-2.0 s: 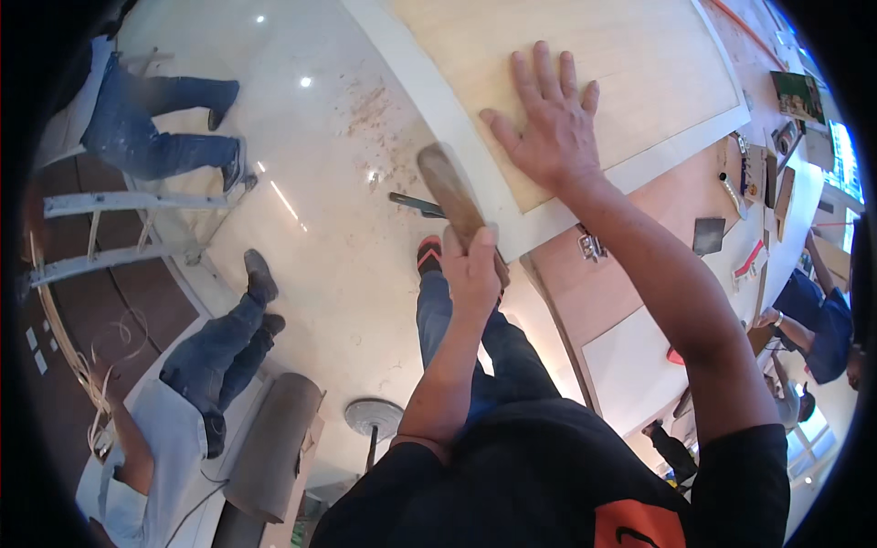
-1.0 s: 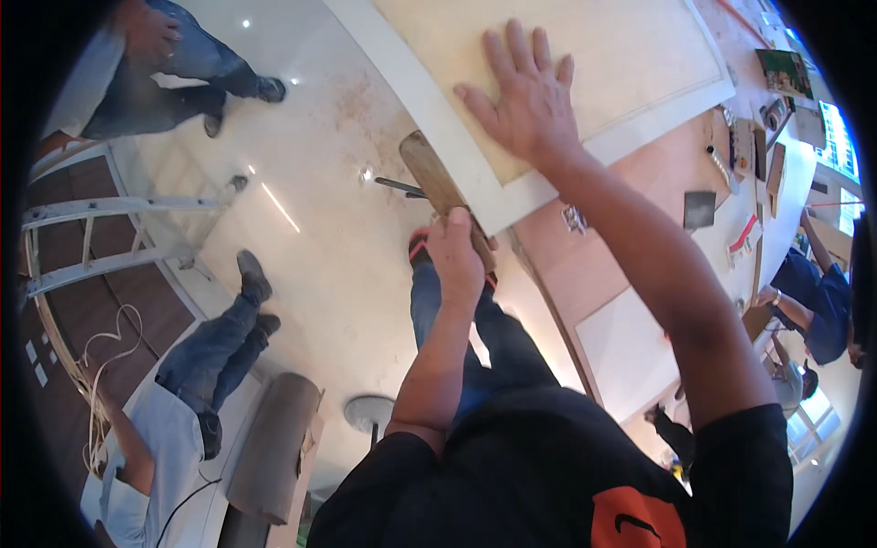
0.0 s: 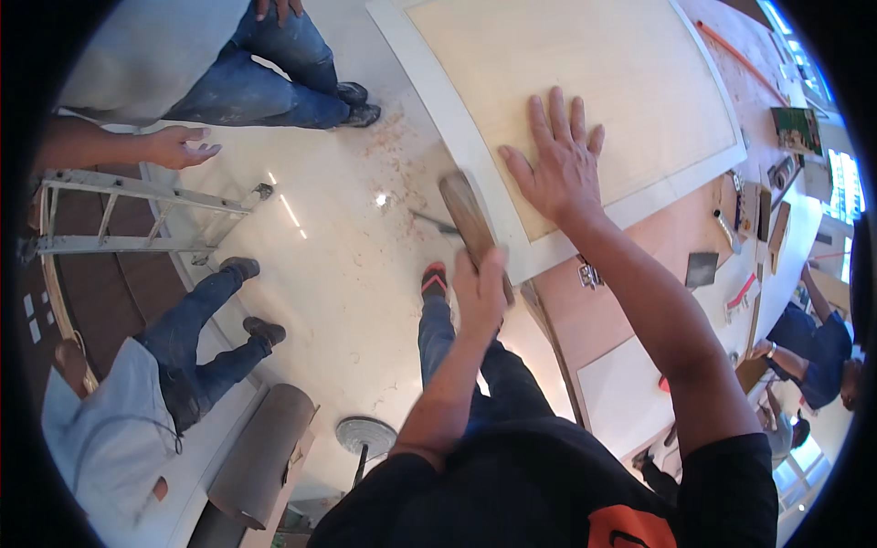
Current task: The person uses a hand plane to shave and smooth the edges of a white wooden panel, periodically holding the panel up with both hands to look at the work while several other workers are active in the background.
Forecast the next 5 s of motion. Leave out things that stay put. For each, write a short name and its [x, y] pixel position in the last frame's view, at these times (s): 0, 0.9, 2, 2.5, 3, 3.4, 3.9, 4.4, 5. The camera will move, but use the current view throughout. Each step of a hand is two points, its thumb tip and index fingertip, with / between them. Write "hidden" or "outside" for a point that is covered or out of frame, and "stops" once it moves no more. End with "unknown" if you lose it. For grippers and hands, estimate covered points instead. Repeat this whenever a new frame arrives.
wooden hand plane: [474, 230] [327, 21] [343, 50] [340, 42] [349, 62] [483, 253] [355, 67] [384, 74] [396, 121]
left hand: [486, 233]/[483, 238] [345, 22]/[364, 43] [360, 58]/[375, 80] [368, 62]/[375, 82] [371, 72]/[398, 100] [493, 274]/[495, 268] [375, 69]/[391, 84] [400, 78]/[409, 88] [404, 120]/[432, 138]
right hand: [506, 144]/[538, 95] [448, 83]/[472, 30] stops

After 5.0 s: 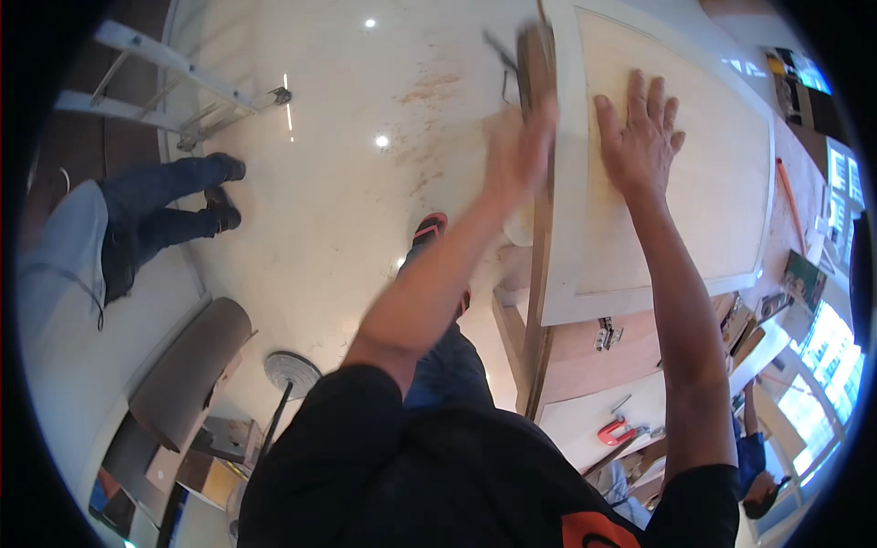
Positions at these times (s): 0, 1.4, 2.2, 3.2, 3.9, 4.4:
wooden hand plane: [536, 93] [523, 75] [513, 229] [493, 246] [446, 82] [429, 59]
white-framed wooden panel: [680, 167] [680, 167] [680, 167] [703, 194] [784, 199] [784, 200]
left hand: [557, 102]/[551, 128] [532, 88]/[541, 110] [517, 245]/[520, 243] [504, 238]/[518, 242] outside/[543, 58] outside/[535, 15]
right hand: [599, 95]/[644, 69] [606, 99]/[651, 76] [604, 106]/[652, 82] [688, 278]/[671, 258] [808, 265]/[780, 249] [816, 256]/[791, 246]

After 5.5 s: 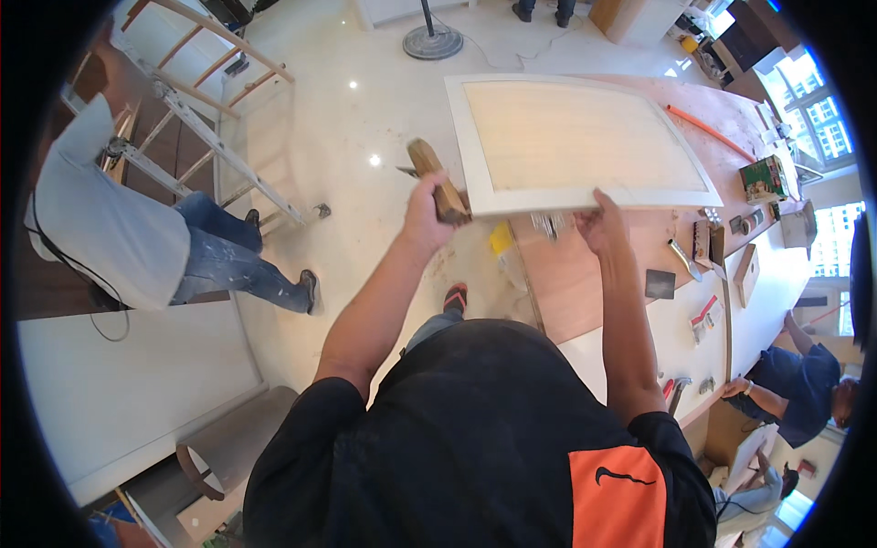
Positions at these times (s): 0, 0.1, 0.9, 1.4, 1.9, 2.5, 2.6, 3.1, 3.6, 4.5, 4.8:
wooden hand plane: [437, 182] [453, 211] [480, 250] [487, 221] [498, 254] [487, 218] [497, 250] [464, 133] [466, 158] [629, 346] [644, 322]
white-framed wooden panel: [582, 140] [586, 155] [580, 176] [582, 168] stops
left hand: [440, 167]/[450, 168] [460, 193]/[472, 198] [493, 259]/[492, 258] [490, 228]/[490, 242] [506, 267]/[507, 275] [499, 236]/[497, 250] [509, 266]/[513, 278] [475, 133]/[481, 157] [481, 166]/[475, 183] [591, 349]/[588, 324] [548, 346]/[535, 333]
right hand: [598, 184]/[589, 190] [600, 205]/[591, 211] [531, 201]/[566, 186] [530, 203]/[566, 185] [530, 200]/[567, 182] [534, 203]/[568, 184] [534, 204]/[567, 184] [540, 204]/[573, 186] [534, 203]/[566, 183] [644, 312]/[646, 316] [649, 285]/[664, 280]

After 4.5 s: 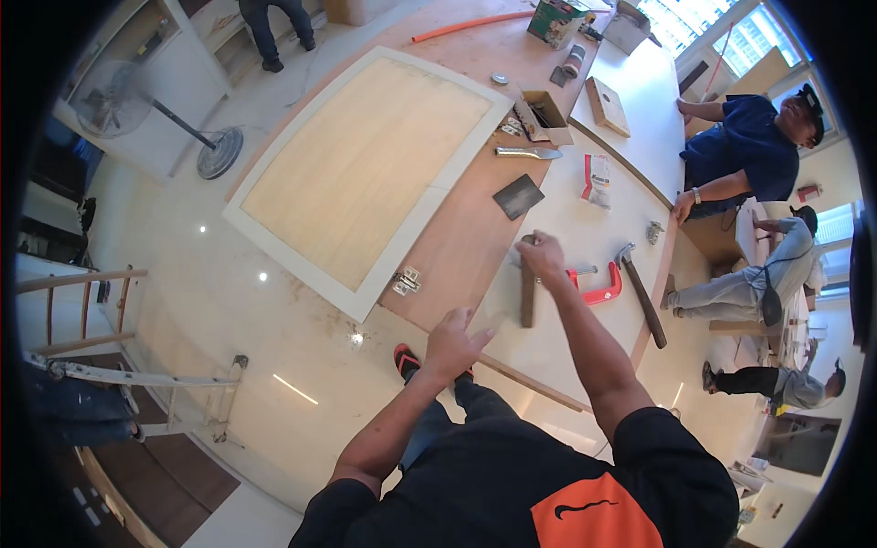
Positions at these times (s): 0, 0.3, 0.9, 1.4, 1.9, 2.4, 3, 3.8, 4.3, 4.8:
wooden hand plane: [528, 285] [527, 248] stops
dark sanding pad: [518, 196] [515, 204] [387, 372] [299, 331] [304, 289] [274, 264] [306, 289] [288, 277] [266, 260] [228, 229]
left hand: [487, 325]/[466, 305] [449, 353]/[431, 349] [366, 347]/[365, 316] [293, 317]/[291, 313] [307, 277]/[307, 283] [270, 254]/[278, 263] [322, 275]/[309, 283] [302, 265]/[295, 276] [273, 244]/[269, 251] [232, 217]/[229, 232]
right hand: [518, 240]/[527, 239] [508, 210]/[521, 191] [403, 343]/[395, 337] [312, 244]/[315, 211] [313, 249]/[311, 212] stops

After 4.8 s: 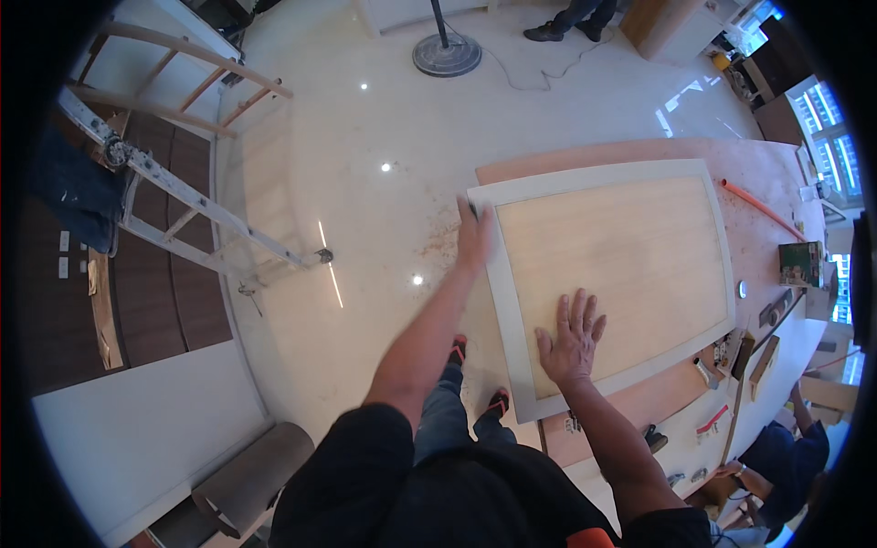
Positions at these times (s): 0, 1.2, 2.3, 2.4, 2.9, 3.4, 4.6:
dark sanding pad: [473, 211] [482, 260] [503, 354] [509, 383] [494, 337] [487, 305] [454, 167]
left hand: [488, 203]/[460, 197] [501, 253]/[478, 243] [520, 347]/[497, 326] [527, 371]/[504, 352] [516, 342]/[506, 326] [506, 312]/[489, 299] [439, 164]/[442, 176]

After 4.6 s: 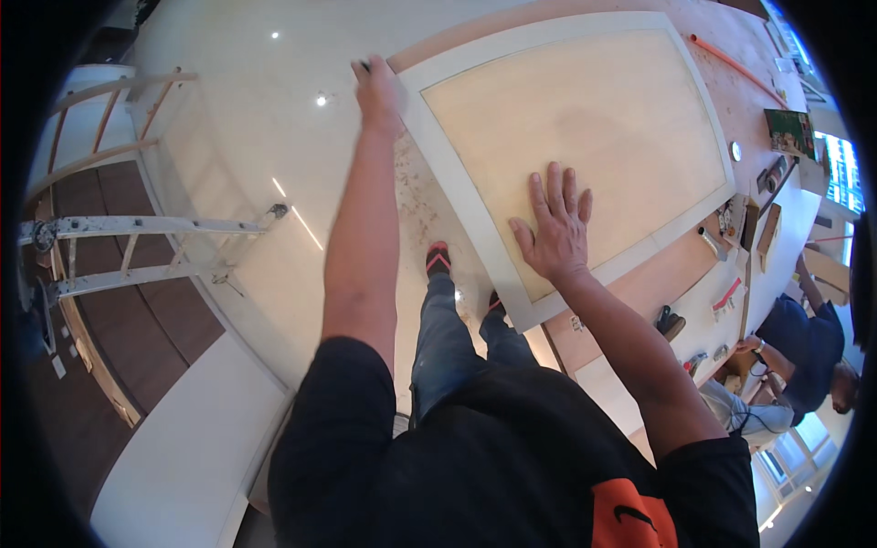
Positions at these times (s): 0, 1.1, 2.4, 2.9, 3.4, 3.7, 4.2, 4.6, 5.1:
dark sanding pad: [366, 67] [459, 225] [461, 228] [382, 67] [423, 121] [440, 144] [476, 220] [502, 280] [466, 184]
left hand: [346, 69]/[356, 81] [480, 223]/[456, 208] [493, 228]/[457, 212] [401, 62]/[402, 67] [419, 107]/[406, 109] [454, 136]/[418, 131] [351, 57]/[350, 64] [511, 267]/[477, 245] [478, 176]/[444, 166]
right hand: [500, 220]/[519, 170] [520, 212]/[545, 168] [520, 211]/[544, 168] [521, 214]/[543, 170] [520, 215]/[540, 168] [527, 213]/[548, 169] [496, 216]/[514, 169] unknown

